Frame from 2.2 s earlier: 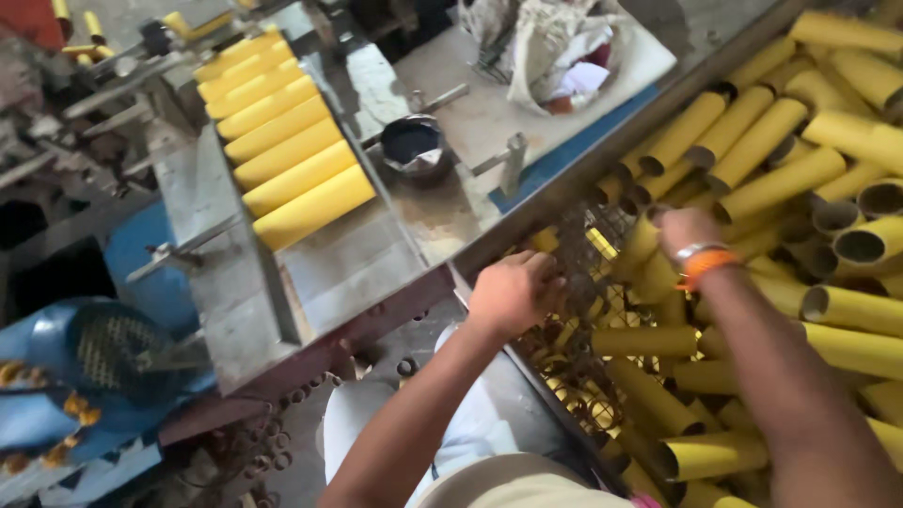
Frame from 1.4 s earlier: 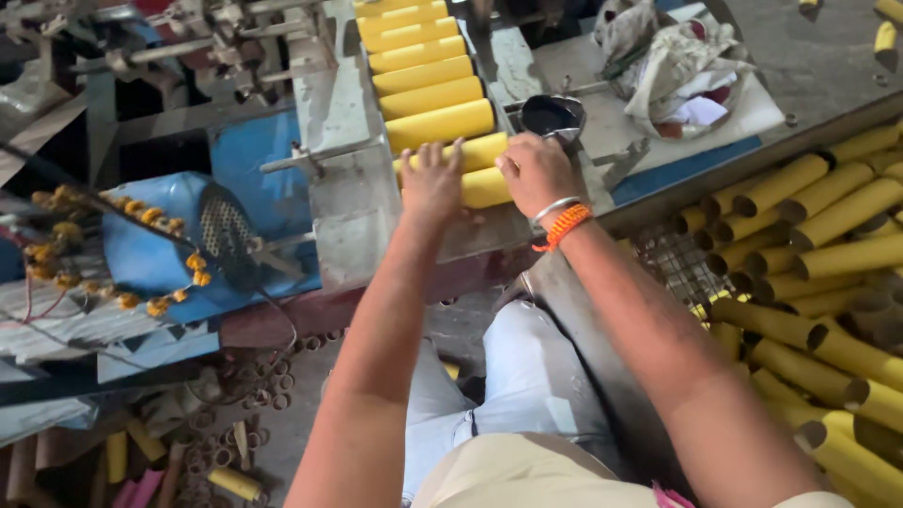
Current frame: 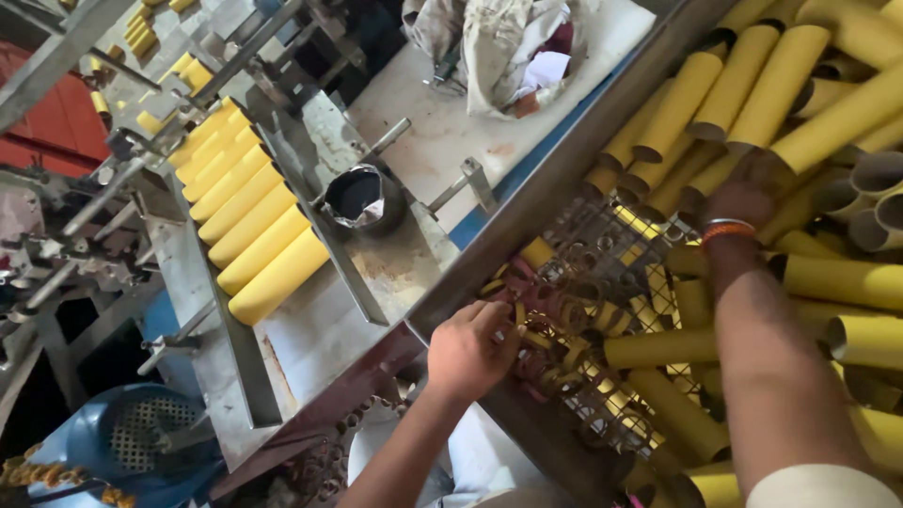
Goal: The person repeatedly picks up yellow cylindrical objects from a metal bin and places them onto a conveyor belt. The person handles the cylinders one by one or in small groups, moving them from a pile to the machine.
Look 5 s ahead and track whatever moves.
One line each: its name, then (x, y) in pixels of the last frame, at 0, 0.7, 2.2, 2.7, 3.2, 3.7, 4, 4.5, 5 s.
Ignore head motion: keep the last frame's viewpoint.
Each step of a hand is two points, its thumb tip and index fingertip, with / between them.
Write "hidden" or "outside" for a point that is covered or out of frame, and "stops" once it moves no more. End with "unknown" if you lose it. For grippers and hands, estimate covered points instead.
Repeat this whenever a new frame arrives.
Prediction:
pair of yellow cardboard tubes: hidden (847, 128) (236, 285) stops
pair of yellow cardboard tubes: hidden hidden hidden hidden (710, 263) (364, 322) (274, 320) (229, 291) (229, 291)
pair of yellow cardboard tubes: hidden hidden hidden hidden hidden hidden hidden (563, 230) (581, 241)
left hand: (510, 331)/(506, 311) (514, 332)/(504, 319) (419, 356)/(401, 314) (518, 382)/(516, 348) (523, 367)/(517, 341) (400, 392)/(303, 328) (339, 343)/(260, 280) (446, 360)/(425, 320) (527, 375)/(523, 351)
right hand: (708, 183)/(755, 153) (829, 153)/(834, 142) (599, 336)/(607, 322) (691, 237)/(703, 211) (739, 252)/(766, 221) (450, 248)/(445, 216) (296, 289)/(295, 272) (594, 264)/(596, 250) (585, 237)/(608, 226)

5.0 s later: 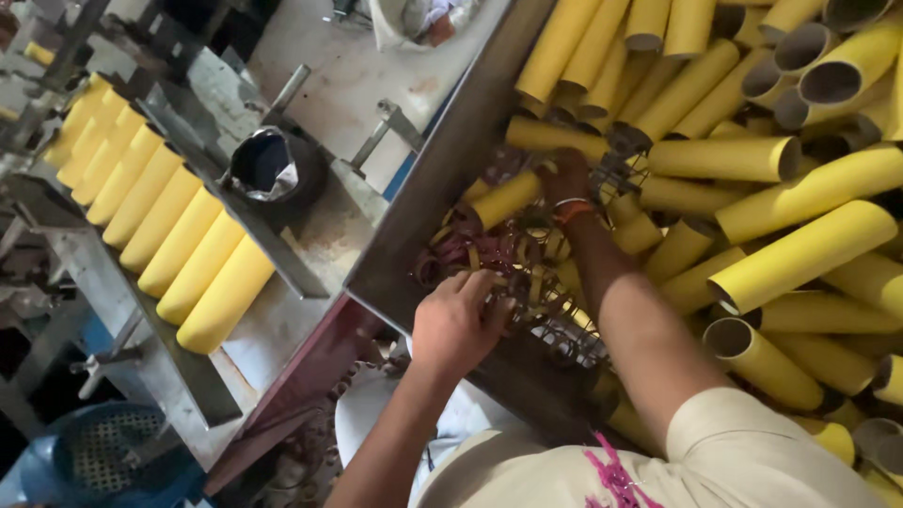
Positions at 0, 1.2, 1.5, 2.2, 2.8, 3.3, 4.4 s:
pair of yellow cardboard tubes: (533, 169) (237, 313) (254, 320) (131, 312) stops
pair of yellow cardboard tubes: hidden hidden hidden (589, 265) (533, 287) (315, 348) (166, 344)
left hand: (506, 303)/(496, 281) (333, 336)/(207, 275) (321, 343)/(219, 298) (491, 334)/(471, 288) (494, 330)/(467, 276) (379, 398)/(273, 368) (499, 352)/(472, 290)
right hand: (537, 165)/(557, 149) (269, 252)/(230, 221) (295, 300)/(285, 286) (625, 236)/(616, 208) (554, 248)/(548, 219) (419, 223)/(412, 189) (571, 280)/(578, 261)

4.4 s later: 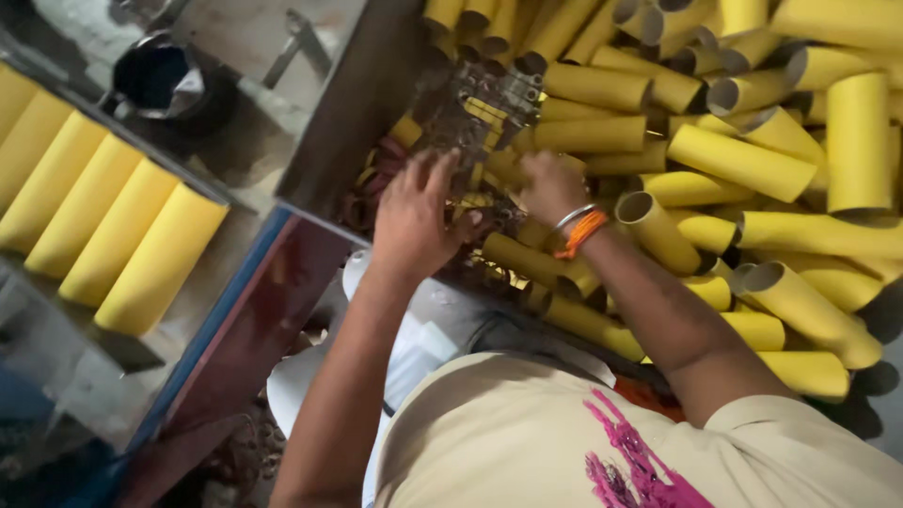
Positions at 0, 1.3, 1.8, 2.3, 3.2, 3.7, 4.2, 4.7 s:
pair of yellow cardboard tubes: (519, 169) (313, 190) (235, 220) (176, 230) (86, 212) stops
left hand: (475, 217)/(449, 153) (389, 247)/(297, 157) (309, 253)/(181, 197) (244, 257)/(136, 216) (424, 192)/(405, 161) (419, 189)/(401, 171) (422, 191)/(402, 176) (428, 182)/(416, 170)
right hand: (523, 191)/(529, 173) (384, 133)/(367, 73) (270, 149)/(247, 118) (232, 163)/(221, 149) (485, 170)/(502, 106) (485, 192)/(471, 183) (486, 181)/(464, 162) (470, 191)/(455, 183)

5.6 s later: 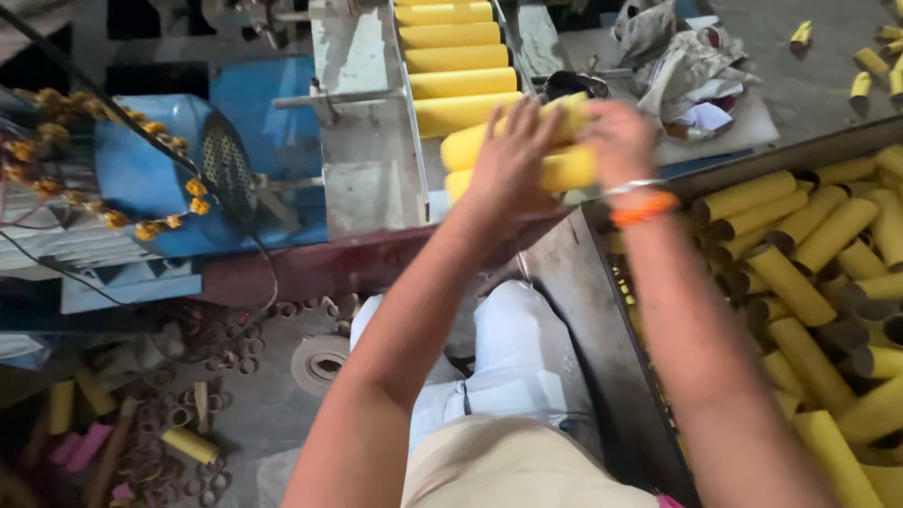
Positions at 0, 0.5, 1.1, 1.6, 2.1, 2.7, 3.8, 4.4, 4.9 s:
pair of yellow cardboard tubes: (518, 152) (461, 135) stops
pair of yellow cardboard tubes: hidden hidden hidden (668, 316) (723, 291) (474, 169) (465, 116) stops
pair of yellow cardboard tubes: hidden hidden hidden hidden hidden hidden (628, 320) (691, 287) (631, 181)
left hand: (561, 210)/(557, 103) (590, 198)/(590, 139) (662, 287)/(669, 266) (661, 289)/(664, 267) (675, 306)/(679, 241) (495, 223)/(483, 133) (653, 287)/(655, 255) (654, 287)/(658, 242) (570, 239)/(562, 198)
right hand: (583, 132)/(581, 107) (630, 296)/(630, 287) (650, 278)/(689, 273) (671, 344)/(686, 339) (750, 304)/(771, 281) (514, 155)/(518, 155) (646, 333)/(647, 327) (706, 302)/(750, 287) (696, 182)/(728, 157)

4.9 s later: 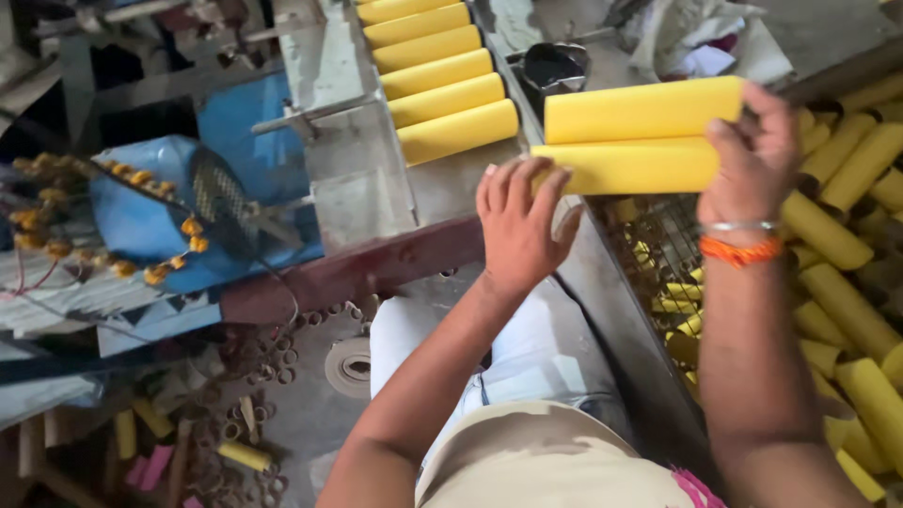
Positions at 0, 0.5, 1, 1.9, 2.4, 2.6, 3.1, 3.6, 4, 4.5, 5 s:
pair of yellow cardboard tubes: (638, 138) (470, 154) (429, 117) stops
pair of yellow cardboard tubes: hidden hidden hidden (724, 315) (724, 215) (698, 165) (489, 149) (449, 151) (423, 107) stops
left hand: (582, 209)/(566, 168) (496, 205)/(468, 120) (654, 252)/(666, 186) (639, 268)/(644, 231) (637, 231)/(633, 227) (568, 215)/(554, 226) (515, 215)/(478, 123) (467, 212)/(442, 136) (634, 237)/(644, 180) (635, 259)/(636, 225) (634, 254)/(635, 228)
right hand: (710, 126)/(743, 93) (543, 132)/(544, 113) (671, 316)/(676, 296) (775, 304)/(745, 303) (788, 228)/(824, 196) (782, 173)/(823, 145) (548, 121)/(548, 92) (643, 175)/(648, 164) (676, 305)/(687, 291) (674, 267)/(685, 266) (764, 331)/(760, 332)

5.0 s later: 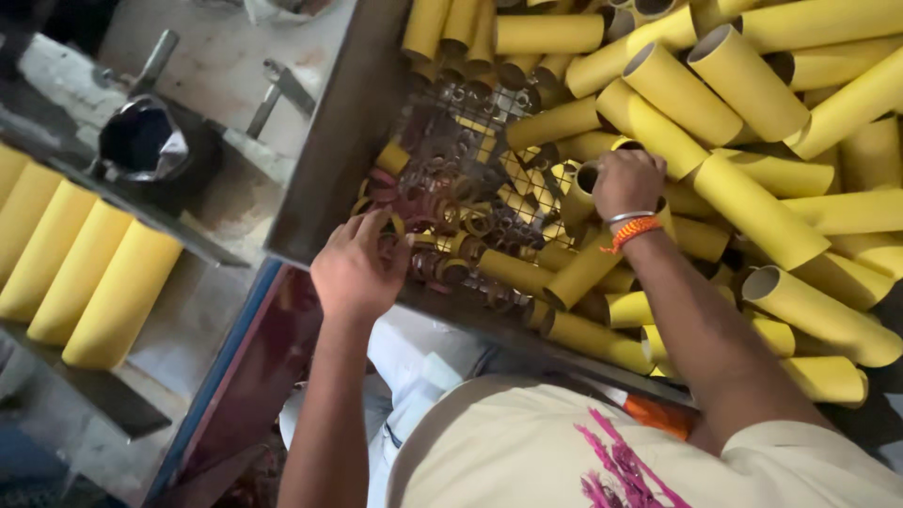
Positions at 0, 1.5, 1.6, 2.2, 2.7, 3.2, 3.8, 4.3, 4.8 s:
pair of yellow cardboard tubes: (598, 186) (149, 310) (91, 296) stops
yellow cardboard tube: hidden hidden hidden hidden hidden (421, 253) (135, 313) (129, 309) (97, 306)
yellow cardboard tube: hidden hidden hidden hidden hidden (534, 241) (233, 310) (216, 307) (166, 322)
left hand: (408, 235)/(388, 210) (227, 314)/(111, 287) (225, 290)/(117, 265) (407, 252)/(383, 213) (400, 244)/(382, 221) (398, 258)/(371, 219) (204, 300)/(75, 265) (155, 292)/(81, 269) (198, 316)/(135, 286)
right hand: (601, 161)/(600, 162) (288, 213)/(274, 216) (373, 199)/(361, 193) (470, 221)/(451, 201) (470, 278)/(464, 265) (468, 232)/(454, 203) (196, 244)/(153, 190) (205, 237)/(189, 217) (288, 176)/(286, 151)

